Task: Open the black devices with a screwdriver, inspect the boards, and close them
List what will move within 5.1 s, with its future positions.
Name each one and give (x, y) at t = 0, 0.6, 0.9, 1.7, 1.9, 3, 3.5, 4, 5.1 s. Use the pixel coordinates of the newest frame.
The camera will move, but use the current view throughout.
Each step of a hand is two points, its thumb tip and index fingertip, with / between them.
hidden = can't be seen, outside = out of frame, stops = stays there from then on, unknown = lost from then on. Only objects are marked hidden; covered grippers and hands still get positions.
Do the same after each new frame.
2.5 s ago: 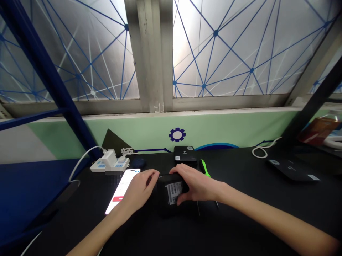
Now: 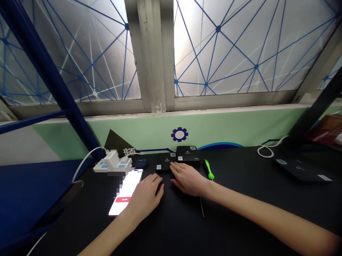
black set-top box: (188, 154) (187, 154) (187, 155) (186, 199) (183, 204) (191, 197) (191, 197) (191, 197) (187, 195)
bright green and black screwdriver: (211, 174) (211, 174) (211, 174) (211, 174) (211, 174) (212, 175) (213, 174) (216, 174) (219, 173)
dark green and black screwdriver: (201, 204) (201, 204) (201, 204) (201, 204) (201, 204) (210, 189) (210, 186) (213, 183) hidden
left hand: (162, 183)/(164, 181) (163, 187)/(166, 186) (162, 185)/(166, 185) (158, 186)/(157, 192) (158, 187)/(155, 195) (162, 189)/(158, 197) (162, 189)/(158, 197) (172, 191)/(174, 184) (179, 213)/(175, 177)
right hand: (171, 181)/(169, 167) (183, 165)/(184, 145) (183, 164)/(181, 146) (184, 221)/(173, 177) (181, 227)/(171, 182) (205, 174)/(206, 172) (205, 180)/(213, 180) (210, 178)/(218, 182) (198, 207)/(189, 177)

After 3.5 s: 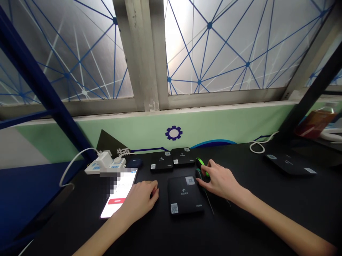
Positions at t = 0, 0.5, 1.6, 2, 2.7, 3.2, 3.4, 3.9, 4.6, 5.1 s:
black set-top box: (185, 195) (185, 195) (181, 194) (181, 194) (178, 188) (177, 185) (176, 187) (177, 194) stops
dark green and black screwdriver: (203, 183) (206, 180) hidden hidden hidden hidden hidden hidden (214, 187) (214, 187)
left hand: (156, 189)/(151, 197) (165, 190)/(168, 183) (172, 212)/(168, 176) (173, 210)/(170, 179) (171, 204)/(167, 171) (165, 191)/(165, 169) (164, 189)/(171, 178) (168, 212)/(170, 181) (170, 215)/(170, 177) (172, 213)/(168, 175)
right hand: (198, 177)/(206, 177) (203, 176)/(211, 179) (190, 205)/(182, 175) (193, 212)/(181, 175) (186, 195)/(182, 164) (188, 184)/(185, 170) (190, 186)/(186, 177) (191, 194)/(184, 183) (208, 164)/(213, 170) (210, 173)/(217, 176)

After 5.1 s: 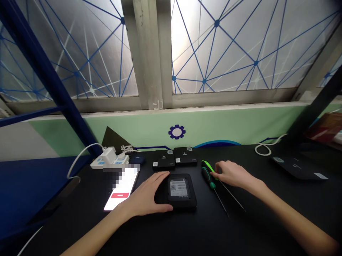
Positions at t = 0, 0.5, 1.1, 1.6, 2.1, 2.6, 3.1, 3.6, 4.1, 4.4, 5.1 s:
bright green and black screwdriver: (214, 173) (214, 165) (207, 164) (205, 167) (204, 166) (210, 155) (192, 160) (190, 161) stops
dark green and black screwdriver: (212, 184) (212, 184) (212, 184) (212, 184) (212, 184) (212, 184) (212, 184) (212, 184) (216, 183) (196, 170) (185, 169)
right hand: (213, 173)/(219, 176) (212, 165)/(220, 170) (206, 163)/(215, 170) (201, 161)/(207, 170) (202, 160)/(206, 169) (208, 158)/(205, 154) (192, 164)/(188, 163) (187, 170)/(188, 170) (212, 177)/(216, 174) (194, 169)/(191, 165) (190, 169)/(186, 166)

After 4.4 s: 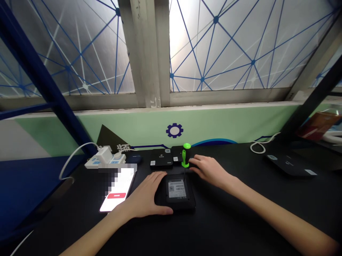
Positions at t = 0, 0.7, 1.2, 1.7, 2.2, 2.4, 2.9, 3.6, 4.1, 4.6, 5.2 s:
dark green and black screwdriver: (194, 169) (183, 168) (182, 168) stops
left hand: (173, 213)/(169, 174) (173, 212)/(170, 174) (173, 212)/(169, 174) (173, 212)/(169, 174) (171, 198)/(170, 174) (169, 192)/(170, 174) (168, 189)/(170, 175) stops
right hand: (192, 168)/(189, 164) (188, 167)/(184, 165) (190, 168)/(188, 165) (184, 178)/(186, 174) (182, 174)/(186, 177) (184, 173)/(184, 176) (183, 174)/(187, 173) (183, 173)/(188, 175) (184, 171)/(184, 173) (182, 174)/(188, 175) (184, 170)/(183, 172)

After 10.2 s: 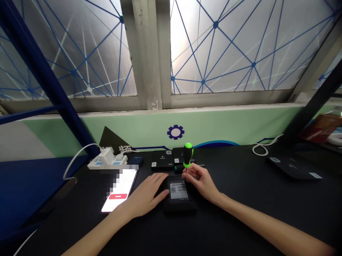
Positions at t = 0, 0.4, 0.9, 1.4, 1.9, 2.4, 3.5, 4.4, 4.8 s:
black set-top box: (179, 194) (179, 194) (179, 194) (179, 196) (180, 199) (180, 199) (180, 213) (180, 204) (181, 203)
bright green and black screwdriver: (187, 160) (187, 156) (197, 156) (213, 180) (206, 180) (209, 181) (214, 169) (190, 167) (192, 166)
left hand: (168, 191)/(171, 176) (168, 191)/(171, 176) (168, 190)/(171, 176) (169, 193)/(171, 177) (170, 196)/(172, 174) (172, 196)/(175, 175) (175, 217)/(170, 192) (174, 203)/(165, 187) (173, 203)/(166, 187)
right hand: (183, 174)/(185, 175) (186, 171)/(182, 173) (190, 169)/(187, 171) (193, 170)/(190, 182) (190, 171)/(189, 182) (192, 170)/(191, 181) (198, 162)/(207, 180) (178, 177)/(189, 176) (184, 181)/(188, 181)

